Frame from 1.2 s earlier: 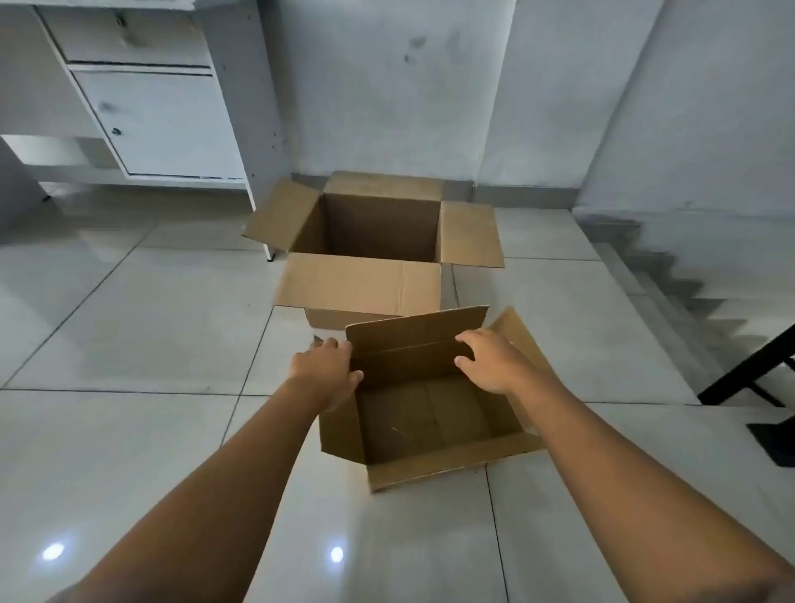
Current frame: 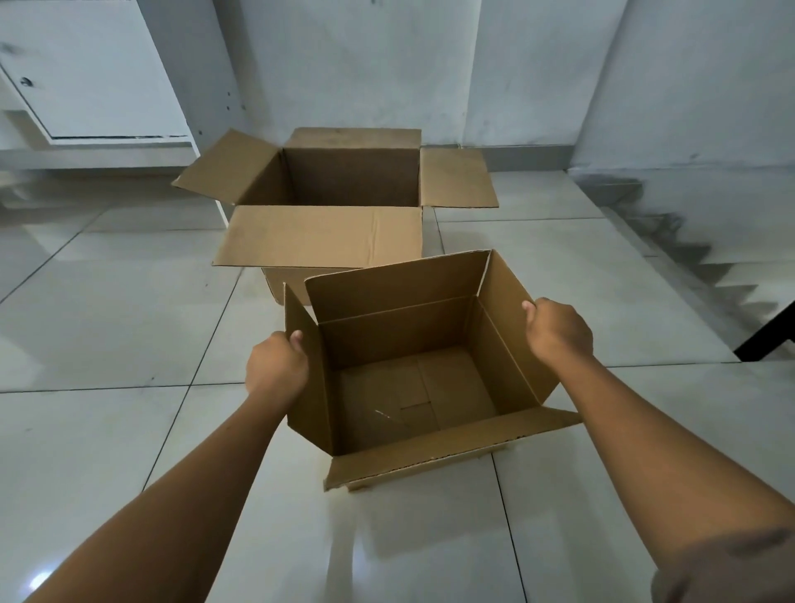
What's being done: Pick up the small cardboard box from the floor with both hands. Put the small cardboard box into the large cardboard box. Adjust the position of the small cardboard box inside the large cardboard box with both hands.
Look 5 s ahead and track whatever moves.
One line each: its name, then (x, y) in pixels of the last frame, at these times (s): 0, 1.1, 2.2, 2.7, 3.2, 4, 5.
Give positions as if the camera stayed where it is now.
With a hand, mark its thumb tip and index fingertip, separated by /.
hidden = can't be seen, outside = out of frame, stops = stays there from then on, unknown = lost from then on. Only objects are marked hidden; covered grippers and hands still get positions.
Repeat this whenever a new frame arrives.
small cardboard box: (416, 370) outside (330, 51) (334, 143) (338, 189) (332, 178) (326, 142)
large cardboard box: (342, 205) (342, 205) (342, 205) (342, 205) (342, 205) (366, 291) (351, 242)
left hand: (293, 329)/(285, 345) outside outside/(223, 19) (247, 94)/(246, 116) (256, 163)/(255, 161) (285, 207)/(271, 197) (288, 168)/(275, 164)
right hand: (532, 298)/(541, 316) outside (454, 15)/(457, 48) (430, 111)/(433, 138) (423, 173)/(425, 177) (359, 183)/(403, 195) (353, 168)/(384, 154)

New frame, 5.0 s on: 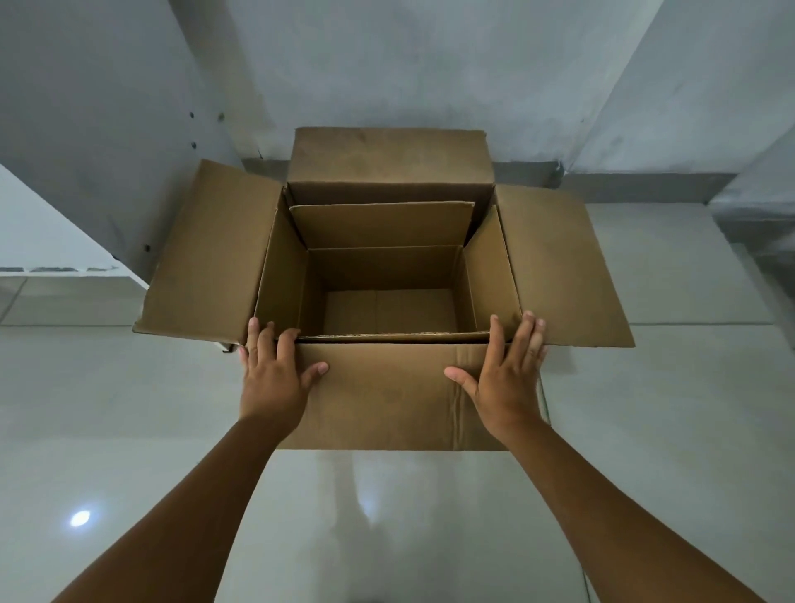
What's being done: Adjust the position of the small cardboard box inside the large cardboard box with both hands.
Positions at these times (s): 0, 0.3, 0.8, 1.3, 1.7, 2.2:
small cardboard box: (385, 276) (368, 226) (355, 214) (356, 217) (313, 212) (313, 210)
large cardboard box: (388, 292) (331, 173) (333, 248) (335, 263) (294, 258) (290, 254)
left hand: (320, 355)/(293, 329) (301, 294)/(281, 270) (298, 266)/(228, 226) (257, 241)/(207, 222) (240, 257)/(174, 229) (265, 265)/(221, 230)
right hand: (444, 366)/(495, 317) (416, 306)/(464, 277) (406, 277)/(455, 246) (404, 282)/(450, 240) (357, 275)/(405, 232) (350, 274)/(398, 233)

